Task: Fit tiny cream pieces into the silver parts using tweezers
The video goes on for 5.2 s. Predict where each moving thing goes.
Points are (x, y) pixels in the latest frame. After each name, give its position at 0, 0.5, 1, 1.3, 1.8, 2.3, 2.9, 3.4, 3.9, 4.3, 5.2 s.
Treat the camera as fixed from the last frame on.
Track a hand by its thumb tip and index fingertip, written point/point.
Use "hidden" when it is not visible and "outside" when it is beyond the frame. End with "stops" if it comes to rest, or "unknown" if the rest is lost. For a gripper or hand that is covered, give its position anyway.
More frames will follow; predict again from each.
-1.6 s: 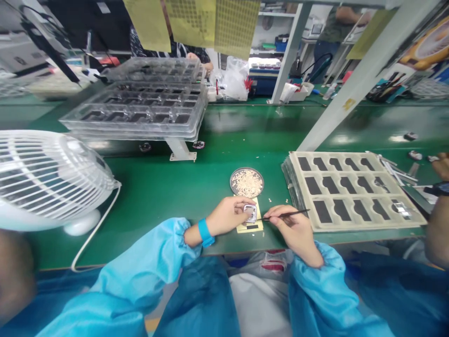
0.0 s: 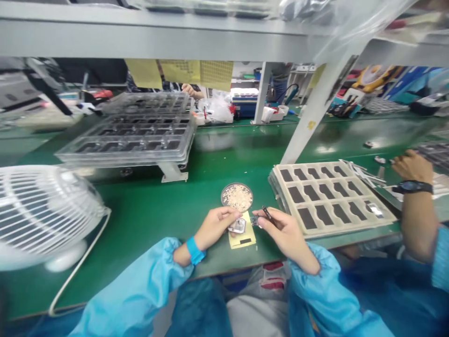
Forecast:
black tweezers: (269, 217) (258, 219) (259, 216) (259, 213) (259, 211) (277, 209) (267, 220) (273, 222) (253, 213) (252, 215) (256, 221)
silver watch case: (237, 226) (240, 218) (241, 219) (242, 218) (240, 217) (238, 213) (239, 213) (238, 213) (238, 215) stops
small circuit board: (255, 222) (240, 219) (241, 219) (242, 218) (240, 217) (238, 213) (240, 213) (238, 213) (238, 214) hidden hidden
left hand: (242, 214)/(242, 218) (238, 228)/(244, 210) (244, 226)/(244, 210) (243, 225)/(244, 210) (242, 223)/(242, 209) (237, 213)/(240, 203) (237, 212)/(241, 204) (238, 214)/(241, 203) (242, 221)/(242, 208) (240, 219)/(244, 211) (237, 220)/(245, 211)
right hand: (259, 221)/(254, 214) (246, 224)/(255, 219) (246, 220)/(256, 218) (246, 219)/(255, 218) (243, 218)/(254, 216) (269, 210)/(263, 214) (255, 221)/(250, 221) (266, 220)/(259, 228) (242, 216)/(244, 210) (239, 216)/(242, 217) (245, 222)/(245, 217)

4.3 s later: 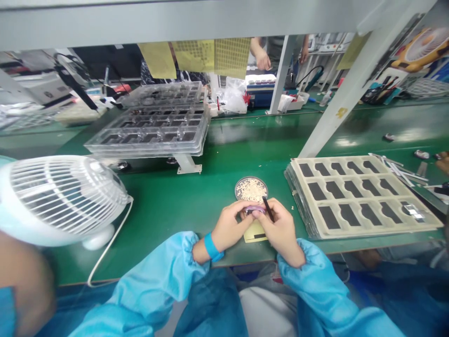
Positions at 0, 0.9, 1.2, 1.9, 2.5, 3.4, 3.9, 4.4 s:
black tweezers: (269, 210) (274, 217) (270, 217) (267, 193) (290, 209) (289, 220) (287, 221) (301, 218)
silver watch case: (255, 211) (254, 212) (253, 210) (227, 178) (220, 159) stops
silver watch case: hidden hidden hidden hidden hidden hidden (232, 178) (256, 223)
left hand: (257, 214)/(261, 205) (253, 214)/(262, 205) (251, 214)/(259, 204) (226, 177)/(228, 171) (172, 95)/(169, 105) unknown
right hand: (255, 210)/(258, 211) (262, 217)/(262, 212) (260, 216)/(257, 212) (259, 195)/(262, 197) (281, 213)/(277, 213) (277, 224)/(275, 224) (276, 226)/(274, 225) (283, 222)/(283, 221)

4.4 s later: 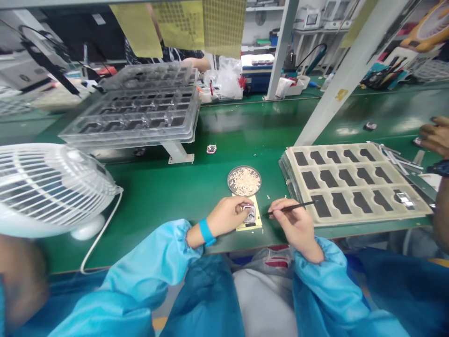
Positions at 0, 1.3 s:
black tweezers: (291, 207) (280, 210)
right hand: (274, 211)/(274, 210) (265, 214)/(265, 212)

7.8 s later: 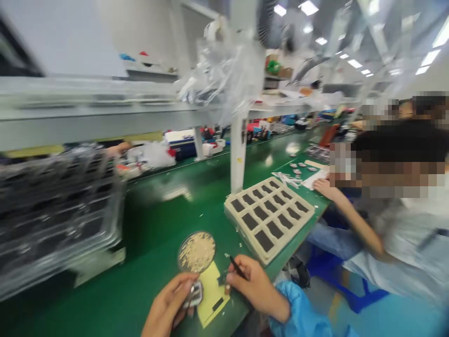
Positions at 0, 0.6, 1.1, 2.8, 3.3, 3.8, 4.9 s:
black tweezers: (237, 268) (215, 266) (217, 265) (215, 262) (214, 274) (209, 274) (209, 280)
silver watch case: (193, 294) (199, 279) (200, 283) hidden (199, 279) (196, 287) (193, 292)
small circuit board: (222, 279) (199, 281) (199, 283) hidden hidden hidden hidden
left hand: (192, 277)/(199, 275) (200, 294)/(201, 265) (201, 292)/(202, 269) unknown
right hand: (223, 278)/(228, 276) (202, 279)/(209, 283) (203, 278)/(213, 285) (200, 289)/(207, 271) (204, 288)/(198, 273) (203, 284)/(203, 277) (206, 286)/(201, 285)

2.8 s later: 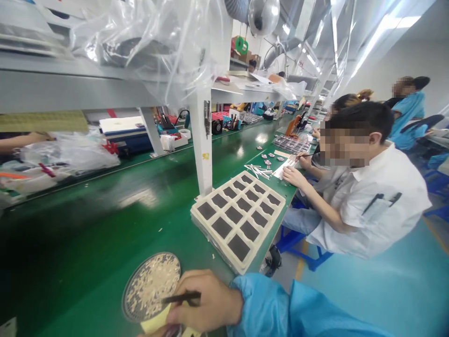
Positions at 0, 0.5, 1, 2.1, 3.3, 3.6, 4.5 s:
black tweezers: (181, 298) (180, 320) (172, 321) (173, 328) (183, 315) (184, 293) (172, 289)
silver watch case: hidden (155, 336) outside outside outside outside outside
right hand: outside/(171, 314) outside/(153, 333) outside/(163, 330) outside (171, 321)/(168, 324) (179, 295)/(168, 296) (171, 303)/(166, 304)

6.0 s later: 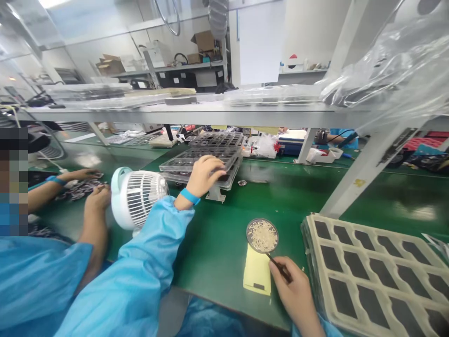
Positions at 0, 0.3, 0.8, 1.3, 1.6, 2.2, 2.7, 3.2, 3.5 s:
black tweezers: (279, 267) (279, 270) (277, 269) (277, 268) (278, 268) (280, 270) (296, 259) (299, 265) (289, 269)
clear plastic tray: (202, 163) (202, 156) (222, 102) outside (271, 87) (273, 88) (276, 92) (276, 92) hidden
left hand: (225, 172)/(225, 169) (220, 160)/(218, 157) unknown
right hand: (271, 265)/(270, 266) (271, 267)/(270, 269) (269, 267)/(268, 269) (270, 264)/(269, 268) (272, 264)/(270, 268) (272, 266)/(271, 268) (287, 263)/(285, 262) (286, 264)/(284, 269) (277, 267)/(275, 270)

